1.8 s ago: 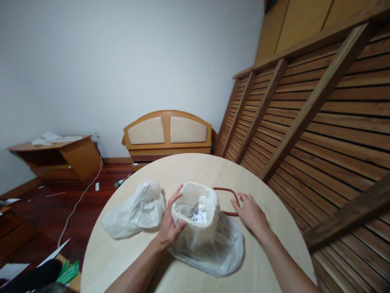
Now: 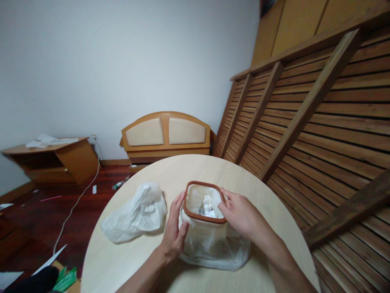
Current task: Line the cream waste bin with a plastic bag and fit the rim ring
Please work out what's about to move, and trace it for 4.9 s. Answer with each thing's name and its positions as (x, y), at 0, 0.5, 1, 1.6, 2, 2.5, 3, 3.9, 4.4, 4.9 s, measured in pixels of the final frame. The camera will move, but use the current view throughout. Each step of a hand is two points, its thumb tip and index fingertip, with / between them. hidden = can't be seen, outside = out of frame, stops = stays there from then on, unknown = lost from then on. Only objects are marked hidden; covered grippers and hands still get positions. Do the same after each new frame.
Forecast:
cream waste bin: (206, 224) (205, 223) (207, 221) (207, 225) (207, 227) (208, 205) (167, 166) (158, 165) stops
white plastic liner bag: (211, 242) (210, 241) (211, 240) (211, 241) (210, 243) (210, 220) (172, 172) (160, 171) stops
brown rim ring: (206, 202) (205, 201) (207, 199) (206, 205) (207, 206) (207, 189) (163, 157) (157, 154) stops
crumpled white plastic bag: (137, 213) (137, 213) (137, 213) (137, 213) (137, 213) (137, 213) (137, 213) (142, 206) (137, 203) (139, 199)
left hand: (185, 222)/(184, 196) (185, 214)/(188, 193) (187, 207)/(191, 192) (188, 219)/(191, 199) (194, 227)/(195, 209) (204, 206)/(211, 199) (173, 161)/(173, 155) (142, 203)/(144, 196) (134, 203)/(127, 190) unknown
right hand: (222, 203)/(213, 196) (222, 201)/(212, 193) (221, 192)/(215, 185) (220, 196)/(213, 186) (218, 196)/(212, 186) (230, 184)/(225, 176) (227, 193)/(223, 190) (226, 193)/(223, 195) stops

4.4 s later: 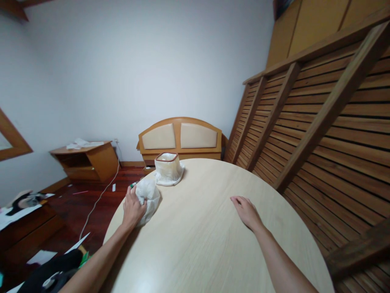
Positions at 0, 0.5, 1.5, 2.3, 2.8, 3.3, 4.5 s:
cream waste bin: (168, 168) (168, 168) (168, 168) (168, 168) (168, 168) (167, 165) (196, 182)
white plastic liner bag: (169, 174) (169, 174) (169, 174) (169, 174) (169, 174) (176, 172) (198, 190)
brown rim ring: (166, 157) (166, 157) (166, 157) (166, 157) (166, 157) (167, 157) (194, 174)
crumpled white plastic bag: (146, 199) (148, 196) (152, 188) stops
right hand: (233, 198)/(230, 200) (233, 199)/(230, 200) (212, 197)/(212, 189) (212, 196)/(211, 189) (212, 196)/(212, 189) (212, 196)/(212, 190) (211, 189)/(211, 180)

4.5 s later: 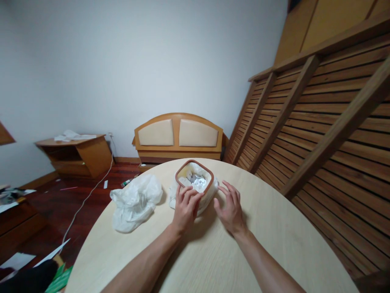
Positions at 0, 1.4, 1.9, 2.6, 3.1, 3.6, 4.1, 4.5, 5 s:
cream waste bin: (196, 187) (202, 189) (202, 193) (203, 194) stops
white plastic liner bag: (198, 195) (190, 190) stops
brown rim ring: (194, 177) (208, 188) (215, 193) (217, 194) (218, 194) stops
left hand: (197, 199)/(203, 194) (208, 207)/(193, 184) (209, 210)/(203, 191) (208, 209)/(205, 192) stops
right hand: (216, 199)/(215, 187) (208, 208)/(213, 202) (210, 206)/(220, 184) (209, 205)/(225, 182) (210, 205)/(225, 182) (210, 206)/(226, 182) (210, 206)/(226, 182) (209, 208)/(226, 181) (211, 206)/(227, 182)

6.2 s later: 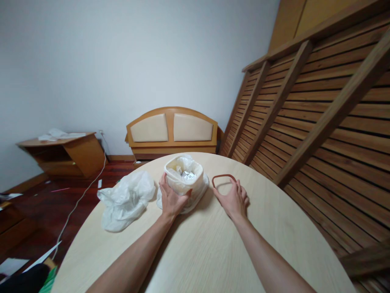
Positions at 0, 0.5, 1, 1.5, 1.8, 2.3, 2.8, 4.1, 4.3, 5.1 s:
white plastic liner bag: (185, 182) (185, 184) (186, 184) (186, 184) (186, 184) (192, 186) (187, 185) (188, 181) (188, 181) (185, 184)
brown rim ring: (225, 186) (225, 191) (243, 189) (249, 185) stops
left hand: (190, 190)/(165, 172) (189, 187)/(163, 173) (193, 193)/(164, 173) (191, 191)/(177, 173) (194, 193)/(181, 173) (183, 188)/(187, 173) (192, 214)/(194, 205) (172, 197)/(175, 198) (175, 199)/(177, 201) (181, 206)/(182, 209)
right hand: (214, 188)/(230, 179) (215, 191)/(218, 187) (225, 194)/(223, 189) (228, 189)/(229, 183) (207, 197)/(204, 194) (203, 208)/(201, 209) (207, 204)/(207, 206) (220, 189)/(219, 193) (226, 187)/(226, 191) (211, 181)/(210, 182)

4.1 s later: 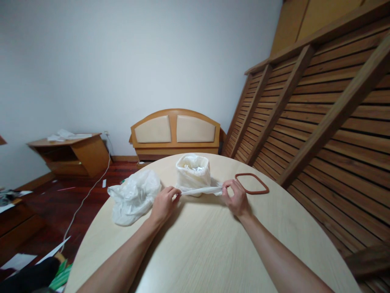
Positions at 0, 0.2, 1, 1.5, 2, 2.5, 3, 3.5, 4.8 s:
white plastic liner bag: (194, 177) (195, 177) (193, 179) (189, 177) (199, 183) (212, 185) (206, 184) (198, 190) (208, 193)
left hand: (178, 194)/(181, 195) (182, 196)/(183, 198) (188, 201)/(189, 204) (177, 190)/(178, 191) (173, 184)/(174, 181) (203, 173)/(205, 173) (202, 192)/(212, 193) (193, 169)/(192, 161) (190, 179)/(201, 175)
right hand: (225, 187)/(224, 190) (230, 185)/(231, 188) (217, 179)/(215, 179) (202, 174)/(199, 171) (215, 183)/(213, 185) (220, 180)/(218, 183) (211, 191)/(206, 193) (204, 203)/(200, 204) (230, 188)/(225, 190)

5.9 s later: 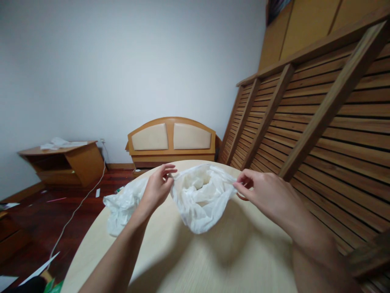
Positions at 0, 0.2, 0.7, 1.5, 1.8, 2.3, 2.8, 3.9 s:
white plastic liner bag: (202, 196) (203, 182) (204, 177) (197, 180) (201, 180) (206, 188) (200, 192) (204, 184)
left hand: (172, 178)/(175, 168) (160, 174)/(165, 169) (158, 172)/(161, 164) (170, 168)/(171, 168) (182, 181)/(185, 174) (217, 202)/(209, 183) (191, 191)/(199, 192) (198, 187)/(193, 183)
right hand: (236, 181)/(239, 185) (246, 176)/(244, 173) (266, 165)/(254, 164) (215, 192)/(214, 182) (221, 187)/(220, 190) (213, 189)/(208, 172) (213, 202)/(200, 171) (212, 192)/(204, 187)

